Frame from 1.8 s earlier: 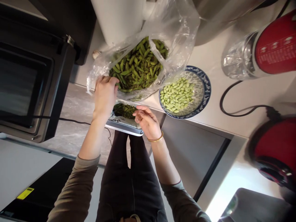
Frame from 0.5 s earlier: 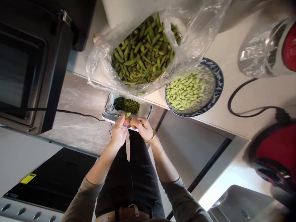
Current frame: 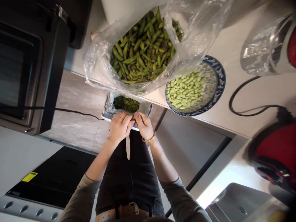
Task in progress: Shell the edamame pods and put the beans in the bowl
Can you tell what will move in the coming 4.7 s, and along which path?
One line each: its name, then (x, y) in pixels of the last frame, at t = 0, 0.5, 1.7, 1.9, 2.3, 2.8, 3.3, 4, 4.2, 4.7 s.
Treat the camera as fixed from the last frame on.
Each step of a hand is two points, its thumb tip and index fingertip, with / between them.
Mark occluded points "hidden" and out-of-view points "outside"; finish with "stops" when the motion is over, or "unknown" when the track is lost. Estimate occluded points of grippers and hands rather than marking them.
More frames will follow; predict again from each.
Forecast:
green edamame pod: (133, 118) (132, 118) (133, 124) (134, 125) (133, 123) (132, 119) (125, 116) (132, 114) (131, 117) (130, 117)
left hand: (134, 120)/(131, 120) (129, 115)/(131, 124) (133, 126)/(131, 131) (135, 128)/(131, 133) (134, 125)/(130, 132) (131, 123)/(125, 131) (122, 119)/(116, 127) (131, 117)/(129, 119) (130, 117)/(128, 121) (127, 117)/(126, 124)
right hand: (136, 112)/(137, 122) (134, 116)/(133, 122) (137, 115)/(133, 122) (138, 117)/(134, 124) (136, 114)/(132, 123) (135, 110)/(131, 119) (133, 116)/(130, 112) (132, 113)/(133, 111) (132, 113)/(132, 116) (131, 115)/(129, 119)

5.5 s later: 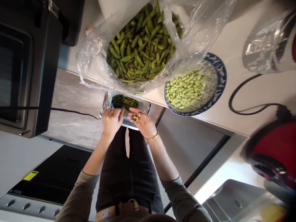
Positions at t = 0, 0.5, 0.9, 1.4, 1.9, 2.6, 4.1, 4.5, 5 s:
green edamame pod: hidden hidden hidden hidden hidden (137, 77) (133, 116) (134, 118) (130, 117)
handful of shelled edamame beans: (136, 118) (140, 123) hidden hidden hidden hidden hidden hidden hidden
left hand: (124, 111)/(121, 115) (132, 116)/(135, 114) (130, 110)/(133, 107) (123, 77)/(130, 71) (124, 69)/(128, 69) (130, 86)/(134, 81) (130, 118)/(133, 117) (132, 119)/(134, 123) (127, 114)/(129, 122)
right hand: (137, 113)/(131, 110) (137, 112)/(138, 112) unknown

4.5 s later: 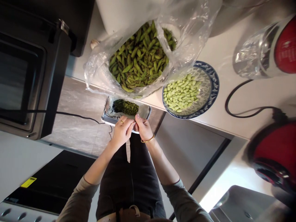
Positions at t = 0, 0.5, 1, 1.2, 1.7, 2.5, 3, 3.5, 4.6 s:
green edamame pod: (135, 121) (131, 120) (126, 119) (119, 111) (126, 116) (129, 115) (130, 119) (128, 117) (127, 117)
left hand: (133, 122)/(134, 126) (128, 117)/(129, 125) (122, 115)/(123, 120) (118, 112)/(120, 118) (125, 115)/(126, 120) (126, 119)/(127, 117) (129, 121)/(129, 123) (128, 122)/(129, 121) (120, 117)/(122, 113)
right hand: (137, 114)/(137, 129) (131, 123)/(131, 130) (129, 124)/(125, 125) (130, 123)/(127, 122) (129, 118)/(131, 125) (137, 117)/(137, 112) (137, 116)/(135, 112) (130, 115)/(128, 118) (129, 115)/(126, 118)

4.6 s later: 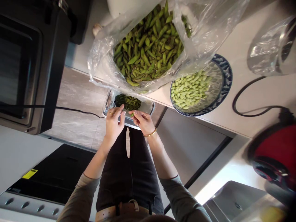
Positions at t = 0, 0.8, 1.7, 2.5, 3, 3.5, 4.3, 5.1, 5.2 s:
green edamame pod: hidden hidden hidden hidden (144, 108) (140, 115) (139, 120) (132, 130) (134, 122)
left hand: (123, 113)/(125, 108) (129, 116)/(128, 123) (127, 113)/(125, 117) (133, 61)/(132, 60) (139, 112)/(139, 112) (139, 116)/(138, 122) (134, 121)/(134, 124) (124, 110)/(125, 111) (126, 110)/(127, 111)
right hand: (134, 111)/(129, 114) (132, 114)/(127, 115) (143, 113)/(136, 108) (189, 104)/(200, 83) (149, 108)/(144, 101) (142, 115)/(138, 110) (139, 116)/(136, 115) (132, 125)/(130, 126) (136, 120)/(132, 120)

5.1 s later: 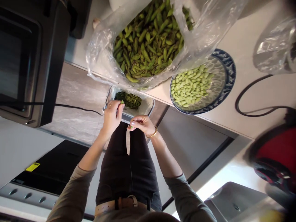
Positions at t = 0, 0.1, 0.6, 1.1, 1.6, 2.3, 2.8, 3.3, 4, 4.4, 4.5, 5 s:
green edamame pod: (130, 126) (133, 119) (133, 115) (135, 119) (135, 116) (133, 120) (131, 120) (129, 114) hidden hidden hidden hidden
left hand: (123, 106)/(124, 108) (125, 107)/(126, 108) (131, 115)/(131, 119) (132, 116)/(129, 123) (133, 119)/(132, 120) (130, 122)/(129, 124) (128, 121)/(127, 125) (125, 115)/(125, 119) (122, 111)/(127, 109) (128, 74)/(130, 69) (128, 70)/(127, 66) (138, 100)/(138, 96)
right hand: (131, 121)/(129, 123) (134, 117)/(131, 117) (134, 112)/(132, 116) (134, 122)/(132, 119) (136, 117)/(134, 112) (132, 124)/(131, 119) (131, 121)/(130, 118) (131, 118)/(130, 112) (139, 114)/(138, 107) (143, 109)/(139, 106) (143, 109)/(138, 107) (146, 106)/(136, 107)

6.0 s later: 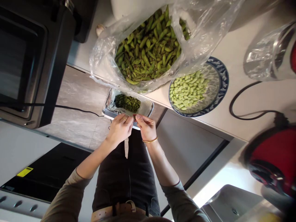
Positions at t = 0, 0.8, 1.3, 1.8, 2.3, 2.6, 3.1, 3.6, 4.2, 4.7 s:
green edamame pod: (132, 81) (132, 81) (132, 81) (132, 81) (132, 81) (132, 81) (134, 80) (136, 79) (137, 116) (141, 119)
handful of shelled edamame beans: hidden hidden hidden hidden hidden (142, 118) (148, 116) hidden hidden hidden
left hand: (131, 120)/(132, 124) (123, 113)/(123, 119) (132, 117)/(131, 119) (129, 117)/(126, 125) (129, 116)/(129, 118) (125, 110)/(129, 104) (132, 85)/(136, 82) (132, 85)/(134, 82) (136, 119)/(133, 119) (137, 119)/(138, 129)
right hand: (136, 115)/(133, 116) (130, 118)/(130, 120) (136, 112)/(133, 116) (134, 117)/(129, 116) (131, 118)/(130, 113) (142, 114)/(137, 109) (148, 110)/(142, 107) (149, 109)/(143, 106) (141, 111)/(136, 114) (145, 115)/(136, 119)

